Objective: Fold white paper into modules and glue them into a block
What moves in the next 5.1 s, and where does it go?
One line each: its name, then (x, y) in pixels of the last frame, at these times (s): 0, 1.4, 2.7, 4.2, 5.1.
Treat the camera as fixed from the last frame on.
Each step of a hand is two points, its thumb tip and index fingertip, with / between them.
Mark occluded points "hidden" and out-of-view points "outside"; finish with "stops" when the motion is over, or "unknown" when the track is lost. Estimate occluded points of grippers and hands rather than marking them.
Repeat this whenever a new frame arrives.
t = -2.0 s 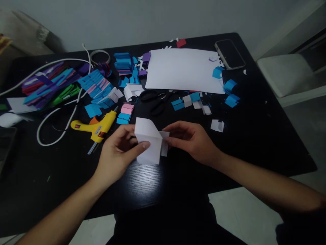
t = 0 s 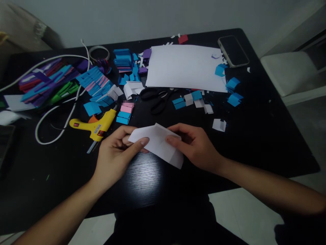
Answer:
folded white paper: (158, 143) (153, 149) (161, 161) (155, 152) (155, 155)
left hand: (148, 138)/(143, 135) (147, 141)/(147, 140) (154, 151)/(155, 149) (146, 142)/(147, 144) (144, 144)/(145, 146)
right hand: (164, 141)/(162, 135) (162, 146)/(163, 135) (162, 150)/(162, 149) (163, 141)/(162, 141) (163, 144)/(162, 144)

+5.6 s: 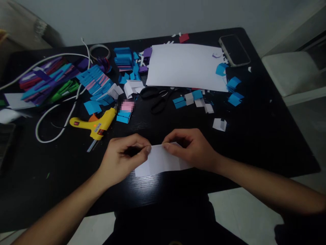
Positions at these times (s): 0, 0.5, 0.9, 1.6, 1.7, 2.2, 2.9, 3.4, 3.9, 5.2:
folded white paper: (159, 159) (156, 153) (154, 151) (152, 153) (150, 151) (149, 146) (156, 144) (163, 146) (160, 153) (152, 161)
left hand: (148, 147)/(150, 150) (142, 142)/(143, 145) (140, 140)/(141, 143) (147, 143)/(146, 144) (146, 141)/(144, 143) (142, 138)/(142, 138) (139, 147)/(147, 149) (149, 152)/(156, 157) (151, 147)/(152, 143) (151, 145)/(149, 152)
right hand: (163, 146)/(162, 147) (169, 138)/(169, 139) (168, 138)/(167, 139) (167, 143)/(167, 144) (168, 141)/(168, 143) (168, 140)/(169, 140) (165, 155)/(158, 133) (167, 151)/(161, 122) (161, 157)/(166, 138) (167, 145)/(168, 147)

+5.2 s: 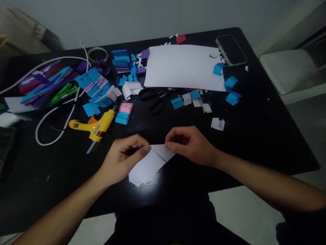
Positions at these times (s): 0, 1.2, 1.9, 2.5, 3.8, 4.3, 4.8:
folded white paper: (151, 162) (151, 160) (150, 155) (150, 158) (149, 153) (152, 155) (152, 154)
left hand: (150, 146)/(148, 153) (149, 147)/(149, 151) (148, 142)/(148, 144) (143, 144)/(155, 137) unknown
right hand: (165, 146)/(166, 147) (166, 147)/(167, 147) (164, 143)/(164, 147) (160, 147)/(156, 139) (162, 139)/(160, 143) (164, 143)/(160, 139) (162, 142)/(161, 140)

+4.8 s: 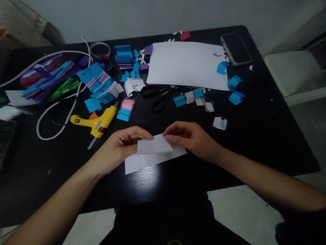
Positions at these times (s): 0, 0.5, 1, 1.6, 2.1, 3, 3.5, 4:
folded white paper: (153, 151) (154, 144) (154, 144) (155, 139) (154, 141) (159, 142) (160, 149) (160, 155)
left hand: (150, 145)/(151, 140) (141, 135)/(147, 136) (147, 139)/(148, 133) (143, 137)/(145, 129) (146, 135)/(148, 127) (148, 141)/(144, 115) (145, 141)/(148, 125) (147, 147)/(152, 127)
right hand: (163, 139)/(163, 138) (166, 139)/(163, 126) (164, 140)/(163, 132) (167, 135)/(165, 125) (161, 155)/(157, 131) (162, 140)/(162, 132) (161, 140)/(166, 143) (162, 145)/(161, 139)

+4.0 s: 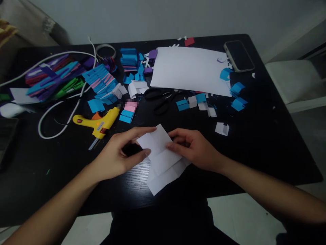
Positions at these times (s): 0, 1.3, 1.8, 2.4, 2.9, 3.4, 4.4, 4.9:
folded white paper: (162, 159) (159, 144) (163, 132) (164, 131) (163, 132) (162, 136) (163, 142) (163, 142)
left hand: (149, 150)/(155, 131) (146, 143)/(153, 131) (155, 150)/(159, 136) (155, 148)/(158, 133) (154, 146)/(157, 135) (160, 142)/(153, 138) (155, 143)/(150, 150) (155, 146)/(148, 153)
right hand: (165, 148)/(163, 143) (164, 141)/(165, 142) (167, 134)/(165, 134) (165, 136)/(162, 135) (166, 140)/(160, 136) (167, 145)/(159, 142) (170, 147)/(165, 143) (173, 147)/(164, 144)

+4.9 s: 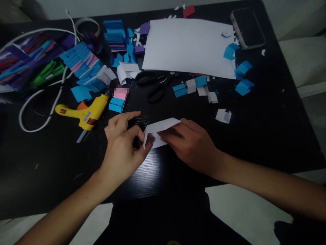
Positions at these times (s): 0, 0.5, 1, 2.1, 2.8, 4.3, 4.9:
folded white paper: (158, 132) (158, 132) (159, 133) (157, 130) (163, 132) (162, 125) (164, 124)
left hand: (149, 136)/(141, 145) (149, 138)/(141, 144) (149, 137)/(142, 144) (147, 136)/(142, 142) (148, 135)/(156, 118) (153, 138)/(156, 129) (156, 132)/(157, 125)
right hand: (168, 137)/(159, 134) (167, 136)/(161, 134) (170, 136)/(160, 134) (167, 139)/(154, 129) (165, 127)/(175, 124) (176, 121)/(170, 108) (181, 121)/(177, 101)

